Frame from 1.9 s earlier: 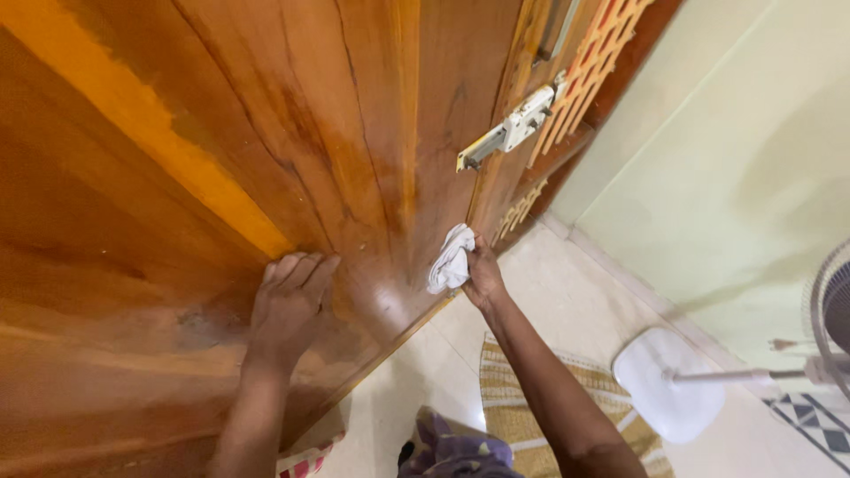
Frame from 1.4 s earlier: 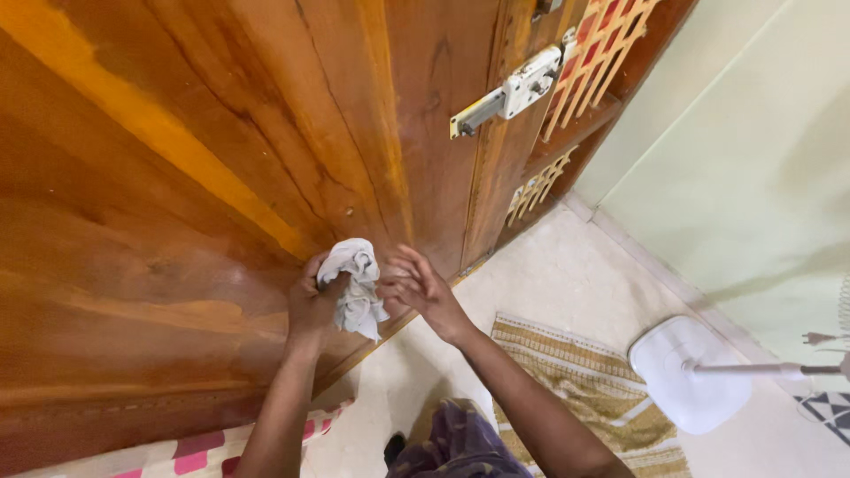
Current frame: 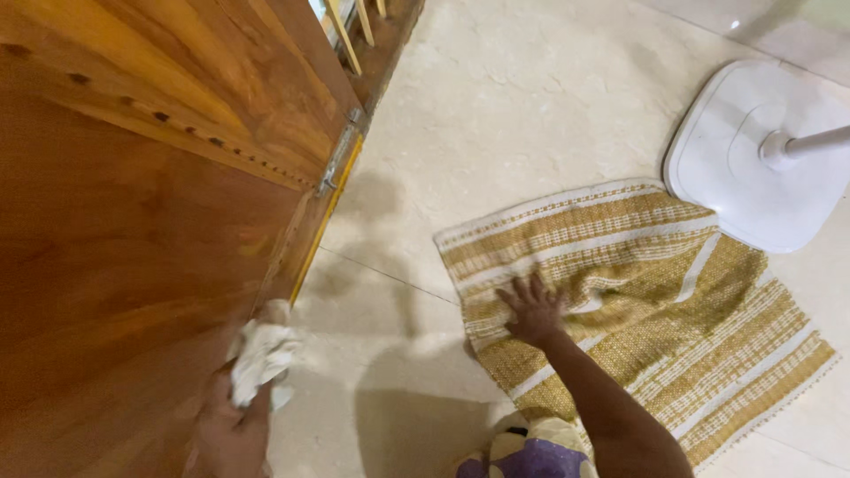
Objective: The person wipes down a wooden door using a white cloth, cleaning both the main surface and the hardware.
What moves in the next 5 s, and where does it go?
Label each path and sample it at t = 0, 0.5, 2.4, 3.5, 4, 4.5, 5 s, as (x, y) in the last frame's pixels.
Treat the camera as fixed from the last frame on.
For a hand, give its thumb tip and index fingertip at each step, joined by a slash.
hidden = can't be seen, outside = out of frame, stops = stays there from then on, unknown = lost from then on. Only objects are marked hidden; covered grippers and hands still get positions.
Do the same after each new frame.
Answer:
white cloth: (264, 358) (386, 301) hidden hidden hidden hidden hidden
yellow and white striped mat: (637, 323) (677, 310) hidden hidden hidden hidden hidden
left hand: (263, 376)/(242, 355) (405, 316)/(401, 294) unknown
right hand: (502, 331)/(502, 292) (531, 261)/(550, 247) unknown

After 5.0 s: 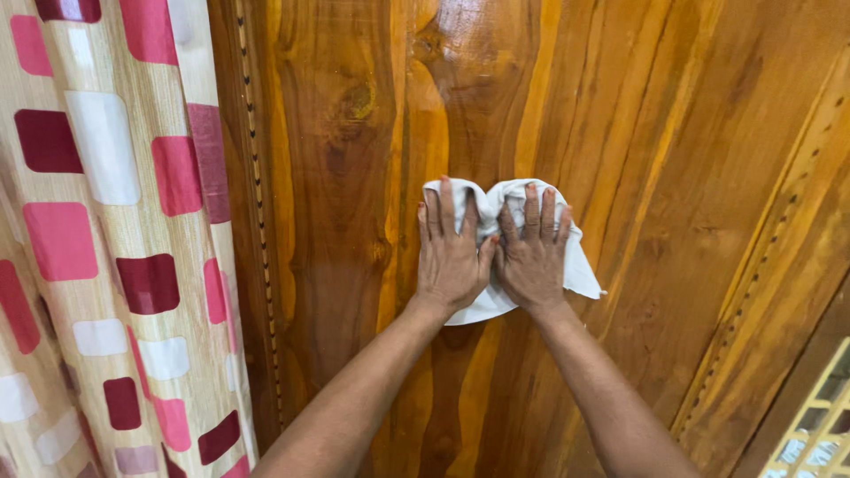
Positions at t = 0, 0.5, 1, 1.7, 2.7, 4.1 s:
white cloth: (493, 247) (446, 104) (384, 70) (338, 114) (606, 97) (835, 159)
left hand: (493, 235)/(467, 188) (417, 67)/(384, 5) (368, 41)/(303, 15) (321, 100)/(259, 39) (603, 118)/(593, 40) (838, 177)/outside
right hand: (493, 233)/(507, 194) (453, 98)/(476, 36) (418, 63)/(404, 8) (367, 106)/(329, 66) (671, 81)/(663, 52) outside

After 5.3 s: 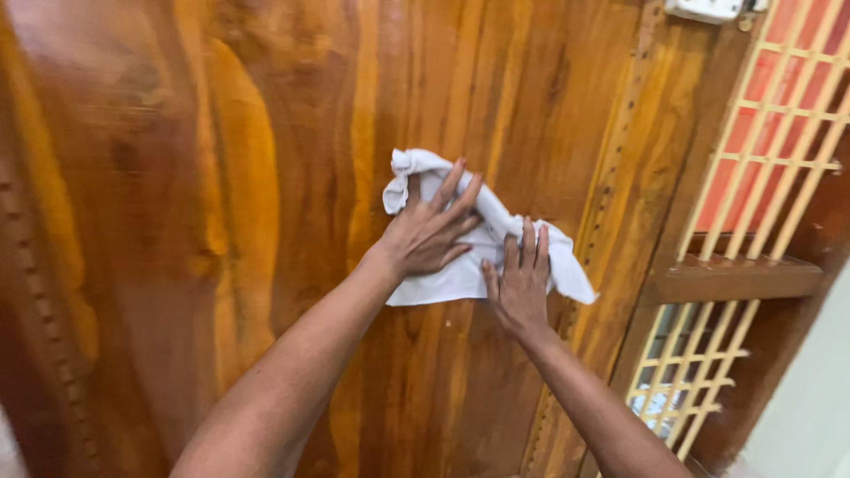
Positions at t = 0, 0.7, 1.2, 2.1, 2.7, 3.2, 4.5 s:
white cloth: (483, 239) (336, 152) (266, 93) (91, 202) (189, 182) (279, 203) (417, 264)
left hand: (468, 248)/(480, 209) (329, 118)/(281, 74) (251, 64)/outside (77, 204)/outside (172, 161)/(115, 106) (279, 199)/(246, 141) (416, 271)/(408, 223)
right hand: (486, 257)/(511, 226) (360, 138)/(382, 109) (268, 94)/(257, 40) (124, 245)/(118, 204) (190, 184)/(169, 133) (291, 196)/(278, 157) (426, 263)/(425, 230)

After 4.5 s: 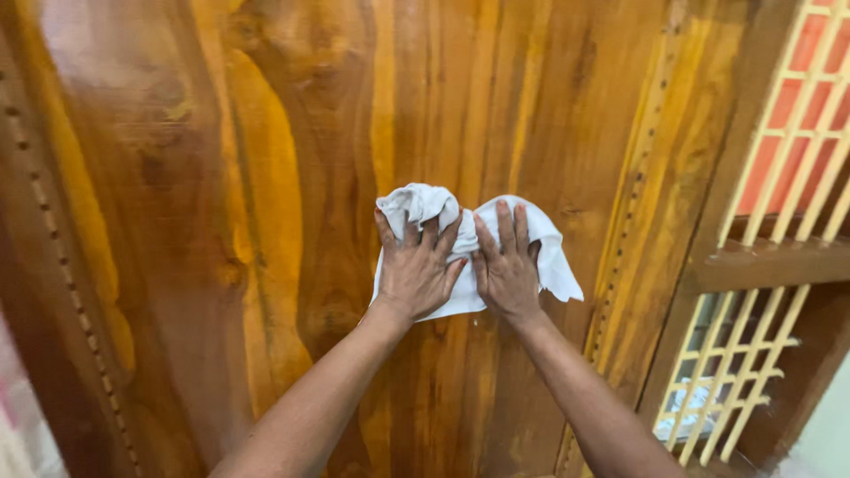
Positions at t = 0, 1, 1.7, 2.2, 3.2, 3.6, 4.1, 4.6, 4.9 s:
white cloth: (469, 252) (597, 303) (573, 401) (542, 395) (423, 420) (356, 380) (316, 414) outside outside
left hand: (469, 260)/(460, 209) (598, 318)/(612, 282) (567, 406)/(588, 384) (531, 415)/(539, 388) (430, 438)/(420, 396) (352, 392)/(333, 355) (303, 421)/(259, 386) outside/(81, 467) outside
right hand: (477, 252)/(477, 216) (622, 307)/(648, 285) (592, 401)/(612, 378) (551, 403)/(566, 377) (433, 426)/(440, 394) (361, 386)/(363, 357) (339, 412)/(329, 387) (190, 475)/(148, 468) outside/(201, 471)

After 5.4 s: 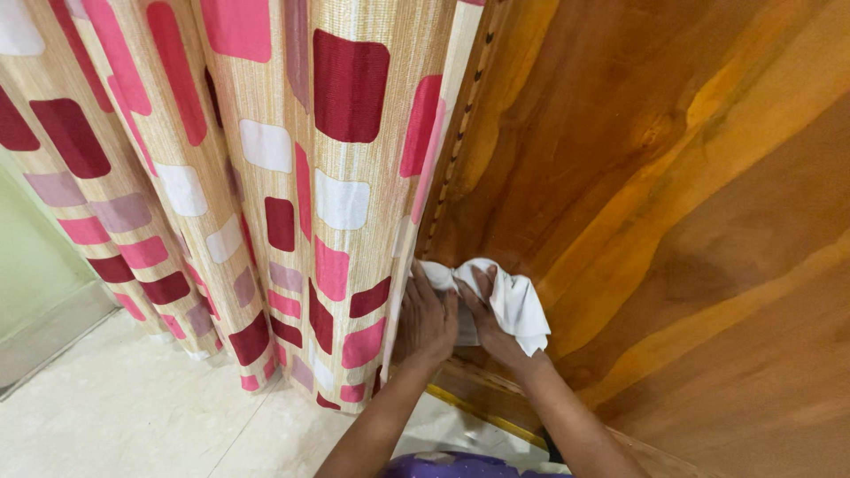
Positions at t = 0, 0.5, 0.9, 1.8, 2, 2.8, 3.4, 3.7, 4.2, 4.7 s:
white cloth: (485, 303) (544, 304) (562, 406) (666, 443) (735, 436) outside outside outside outside outside
left hand: (459, 291)/(415, 257) (513, 298)/(487, 253) (526, 409)/(539, 378) (632, 440)/(641, 422) (683, 430)/(695, 415) outside/(749, 471) outside outside outside outside
right hand: (479, 304)/(462, 276) (548, 311)/(536, 283) (572, 407)/(568, 391) (675, 449)/(692, 432) (718, 427)/(772, 431) outside outside outside outside outside

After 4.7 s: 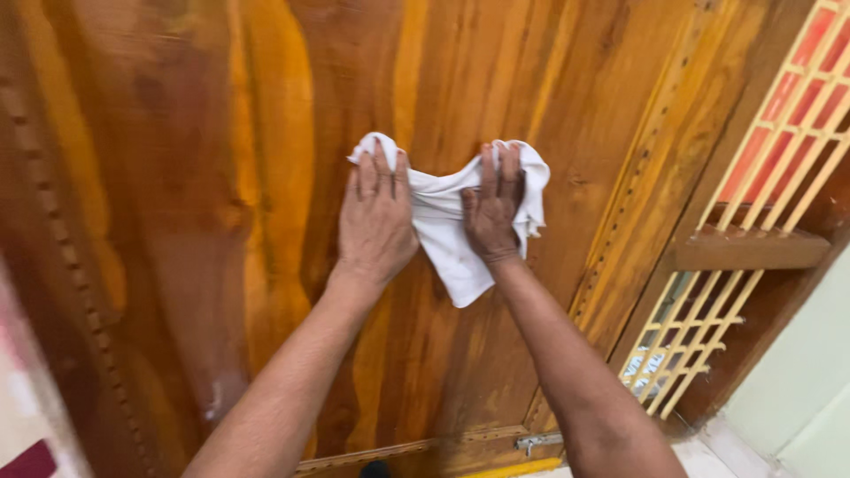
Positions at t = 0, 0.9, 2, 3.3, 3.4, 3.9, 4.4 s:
white cloth: (452, 212) (364, 197) (280, 56) outside outside outside outside
left hand: (409, 206)/(394, 147) (288, 95)/(285, 96) outside outside outside outside outside
right hand: (463, 185)/(484, 148) (453, 137)/(447, 120) outside outside outside outside outside

